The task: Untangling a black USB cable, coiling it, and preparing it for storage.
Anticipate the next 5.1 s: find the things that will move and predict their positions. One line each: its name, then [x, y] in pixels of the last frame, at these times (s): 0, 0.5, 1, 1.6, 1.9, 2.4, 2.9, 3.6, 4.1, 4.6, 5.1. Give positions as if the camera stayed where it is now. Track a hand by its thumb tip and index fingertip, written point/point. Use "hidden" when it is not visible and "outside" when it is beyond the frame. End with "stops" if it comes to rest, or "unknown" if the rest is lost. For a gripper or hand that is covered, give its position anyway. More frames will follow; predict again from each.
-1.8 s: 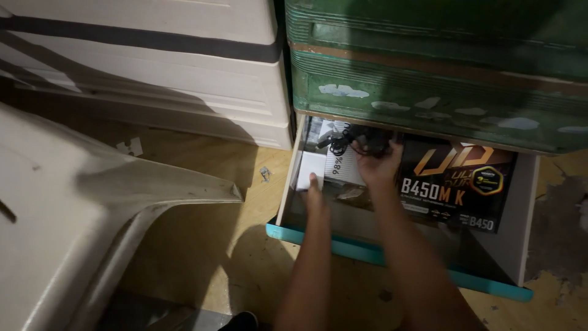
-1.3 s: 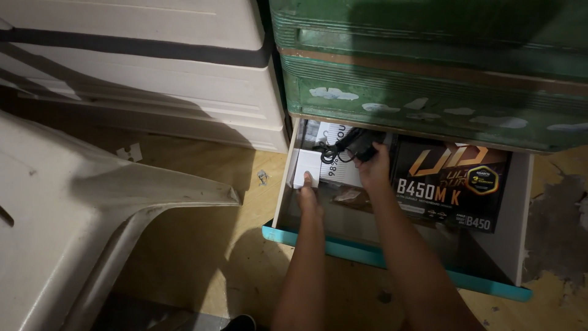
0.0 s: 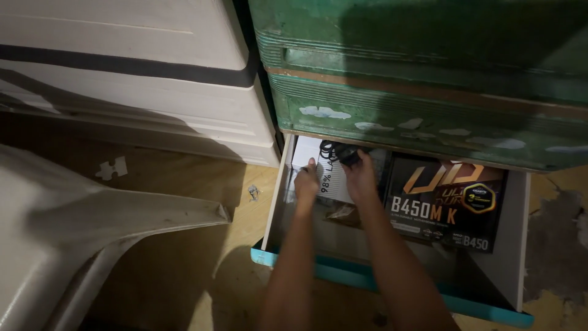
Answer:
small white box: [306, 154] [305, 139] [324, 166] stops
black wired mouse: [348, 154] [358, 139] [363, 143] [308, 155] [303, 169] [302, 206] [302, 214] [267, 278] stops
left hand: [313, 158]/[315, 172] [308, 144]/[301, 161] [318, 159]/[310, 163] [307, 171]/[299, 163] [302, 191]/[301, 183] [308, 210]/[308, 205] [306, 214]/[311, 203] [292, 231]/[295, 221] outside unknown
right hand: [360, 151]/[354, 146] [374, 139]/[366, 133] [382, 142]/[366, 137] [317, 149]/[308, 154] [308, 161]/[302, 170] [310, 205]/[306, 198] [314, 210]/[308, 204] [322, 248]/[321, 230] outside unknown

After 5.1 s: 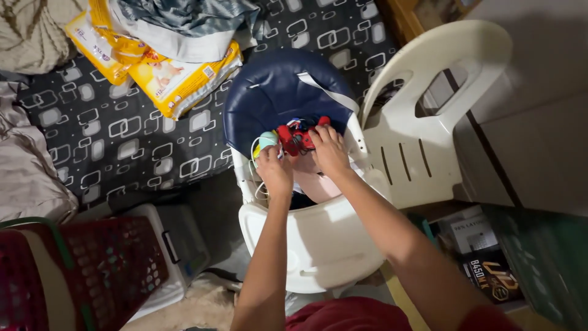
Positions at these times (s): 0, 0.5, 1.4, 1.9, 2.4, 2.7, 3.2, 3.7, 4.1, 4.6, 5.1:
red game controller: [302, 136] [308, 135] [457, 176] [522, 264] [489, 274] [474, 264] [486, 247] [492, 239] stops
black USB cable: [298, 139] [296, 127] [422, 143] [531, 244] [500, 252] [507, 248] [505, 246] [492, 250] [517, 246] [473, 235] [369, 207]
left hand: [287, 159]/[277, 145] [300, 137]/[296, 121] [421, 118]/[421, 131] [549, 218]/[543, 226] [504, 238]/[503, 244] [508, 237]/[508, 243] [504, 233]/[504, 239] [519, 240]/[520, 246] [559, 228]/[563, 235] [487, 185]/[490, 192] [306, 160]/[311, 164]
right hand: [313, 152]/[310, 130] [320, 149]/[307, 124] [464, 184]/[451, 178] [541, 275]/[515, 262] [493, 274]/[481, 271] [481, 262]/[467, 261] [496, 245]/[489, 241] [487, 243]/[478, 241] [495, 244]/[483, 255] [490, 263]/[493, 258] [432, 216]/[433, 205]

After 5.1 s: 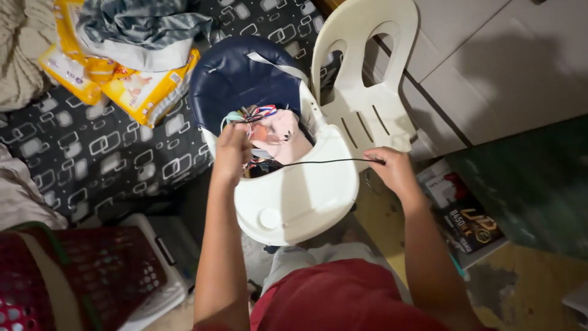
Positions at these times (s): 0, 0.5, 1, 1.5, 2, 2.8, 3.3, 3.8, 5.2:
black USB cable: [310, 162] [298, 158] [282, 155] [288, 153] [329, 157] [306, 162] [293, 176] [298, 166] [297, 155]
left hand: [243, 128]/[248, 131] [248, 138]/[256, 139] [240, 131]/[247, 134] [282, 138]/[278, 127] [332, 157]/[319, 125] [252, 108]/[258, 115] [304, 122]/[304, 118] [312, 135]/[311, 134] [287, 100]/[292, 100]
right hand: [368, 161]/[367, 151] [318, 131]/[311, 135] [317, 154]/[300, 138] [325, 119]/[312, 125] [357, 118]/[341, 116] [433, 118]/[420, 110] [335, 136]/[331, 142] [322, 123]/[309, 126] [298, 150]/[298, 150]

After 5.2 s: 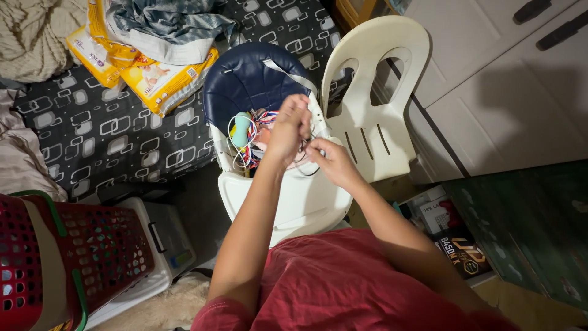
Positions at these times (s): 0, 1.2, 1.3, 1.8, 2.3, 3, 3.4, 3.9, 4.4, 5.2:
black USB cable: [307, 157] [331, 153] [332, 154] [298, 129] [316, 132] [317, 125] [288, 141] [301, 149] [332, 146] [324, 138]
left hand: [306, 103]/[310, 104] [332, 145]/[333, 133] [330, 143]/[331, 144] [274, 121]/[276, 128] [310, 128]/[312, 133] [307, 119]/[308, 125] [325, 144]/[327, 146] [332, 163]/[330, 161] [331, 136]/[322, 134] [325, 144]/[333, 150]
right hand: [308, 153]/[308, 153] [332, 141]/[332, 152] [339, 135]/[341, 149] [365, 133]/[356, 144] [343, 136]/[327, 146] [338, 144]/[317, 136] [357, 125]/[336, 109] [366, 111]/[363, 93] [337, 138]/[325, 149] [362, 118]/[351, 120]

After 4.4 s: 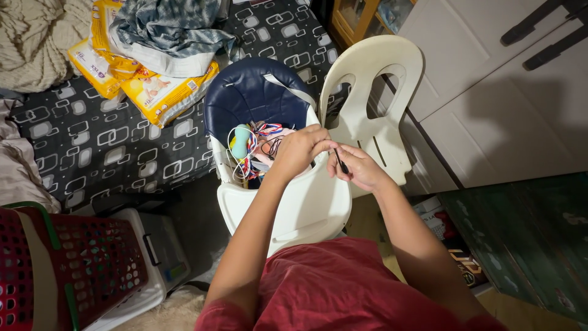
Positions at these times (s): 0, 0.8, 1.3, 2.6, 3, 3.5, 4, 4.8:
black USB cable: [334, 154] [327, 147] [343, 164] [339, 142] [350, 157] [335, 150] [338, 137] [348, 129]
left hand: [334, 145]/[326, 143] [328, 152]/[335, 158] [341, 177]/[338, 184] [332, 162]/[339, 170] [341, 171]/[339, 176] [331, 143]/[326, 148] [326, 149]/[330, 161] [338, 155]/[331, 156]
right hand: [340, 147]/[327, 157] [364, 128]/[353, 129] [365, 119]/[354, 119] [370, 122]/[358, 127] [353, 125]/[345, 129] [341, 144]/[332, 157] [366, 125]/[354, 135] [344, 135]/[341, 141]

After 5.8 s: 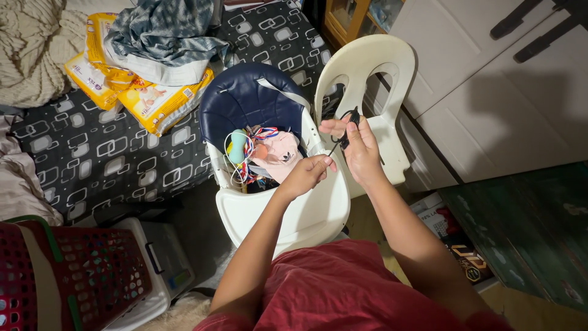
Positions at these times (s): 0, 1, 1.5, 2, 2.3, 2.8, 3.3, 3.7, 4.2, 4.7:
black USB cable: [346, 132] [323, 154] [339, 136] [328, 143] [327, 156] [340, 132] [334, 135] [330, 149] [330, 149] [315, 135]
left hand: [328, 158]/[333, 173] [311, 138]/[313, 151] [335, 163]/[338, 176] [321, 150]/[314, 152] [316, 139]/[312, 146] [331, 155]/[338, 165] [321, 143]/[331, 158] [329, 147]/[319, 134] [326, 133]/[325, 140] [300, 119]/[304, 128]
right hand: [352, 123]/[342, 123] [346, 137]/[337, 151] [341, 128]/[332, 133] [329, 148]/[330, 150] [345, 140]/[337, 156] [343, 133]/[336, 132] [328, 146]/[331, 141] [338, 140]/[328, 146] [351, 128]/[336, 141] [335, 155]/[338, 140]

